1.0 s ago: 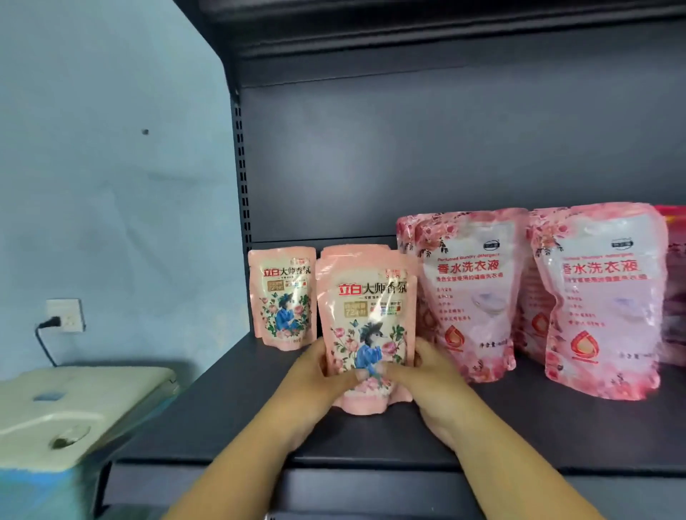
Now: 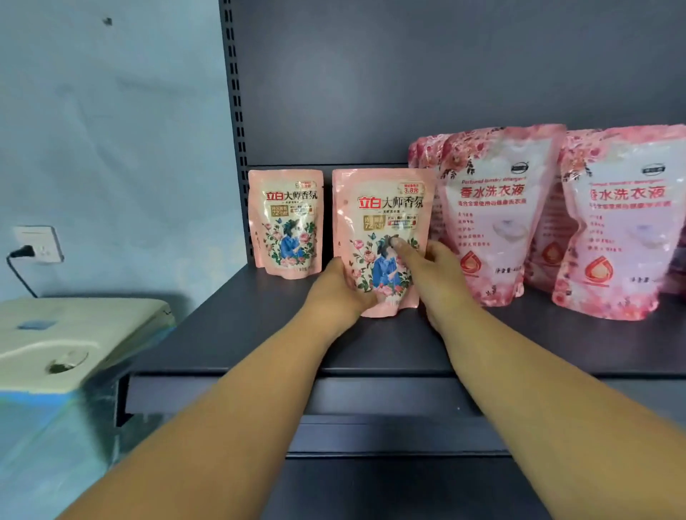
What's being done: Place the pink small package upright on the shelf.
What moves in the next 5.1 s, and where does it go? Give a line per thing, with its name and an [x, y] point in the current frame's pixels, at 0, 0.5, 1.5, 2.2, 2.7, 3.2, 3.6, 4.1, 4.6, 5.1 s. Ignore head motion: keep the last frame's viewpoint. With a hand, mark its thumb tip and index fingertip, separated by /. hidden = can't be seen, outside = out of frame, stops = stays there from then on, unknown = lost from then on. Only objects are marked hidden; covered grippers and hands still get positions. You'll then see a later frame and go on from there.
small pink detergent pouch: [287, 224] [287, 224] [271, 232] [321, 257] [375, 259] [385, 255] [377, 246] [374, 247] hidden hidden
small pink detergent pouch: hidden hidden hidden [280, 223] [242, 240] [245, 252] [243, 250] [248, 254] [366, 270] [378, 264]
left hand: [384, 292]/[363, 267] [266, 306]/[259, 307] [229, 302]/[231, 321] [279, 229]/[275, 236] [244, 256]/[252, 256] [256, 281]/[259, 269] [254, 280]/[255, 265] [255, 289]/[259, 273] [371, 311]/[375, 282] [385, 321]/[383, 277]
right hand: [391, 239]/[394, 245] [306, 284]/[316, 271] [261, 255]/[289, 241] [317, 272]/[335, 255] [369, 284]/[378, 261] [369, 268]/[386, 249] [356, 259]/[388, 248] [369, 297]/[380, 267] [409, 254]/[389, 266] [392, 240]/[382, 259]

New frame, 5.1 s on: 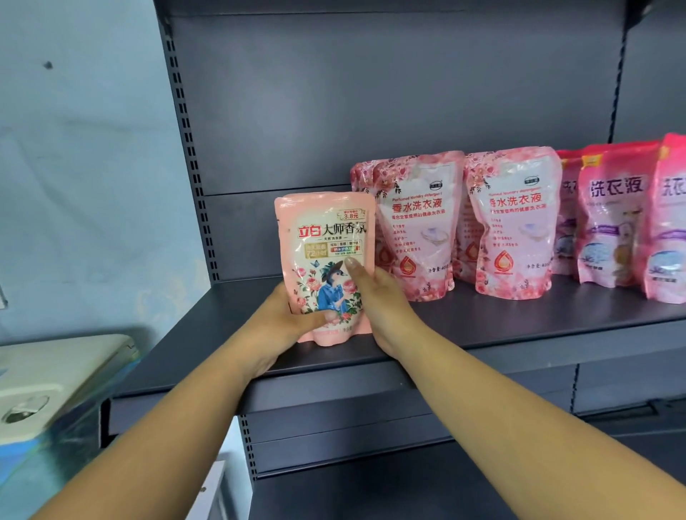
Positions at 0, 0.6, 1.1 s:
left hand: [337, 315]/[333, 280] [334, 319]/[327, 284] [333, 314]/[311, 294]
right hand: [335, 249]/[331, 265] [351, 288]/[347, 288] [357, 301]/[360, 305]

